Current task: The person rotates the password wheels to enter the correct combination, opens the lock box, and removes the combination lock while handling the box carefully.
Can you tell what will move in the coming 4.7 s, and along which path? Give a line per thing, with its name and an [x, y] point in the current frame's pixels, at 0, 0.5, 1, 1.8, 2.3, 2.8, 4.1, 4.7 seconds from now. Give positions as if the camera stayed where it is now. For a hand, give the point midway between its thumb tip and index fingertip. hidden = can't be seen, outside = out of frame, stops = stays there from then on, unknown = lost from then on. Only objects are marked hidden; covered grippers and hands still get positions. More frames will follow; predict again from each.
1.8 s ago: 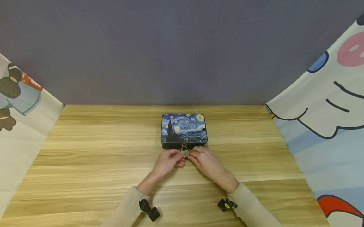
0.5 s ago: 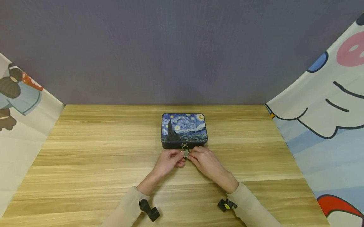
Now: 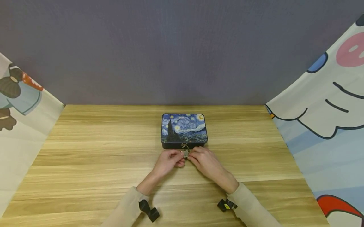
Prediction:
right hand: [189, 159] [189, 160] [189, 159] [189, 155] stops

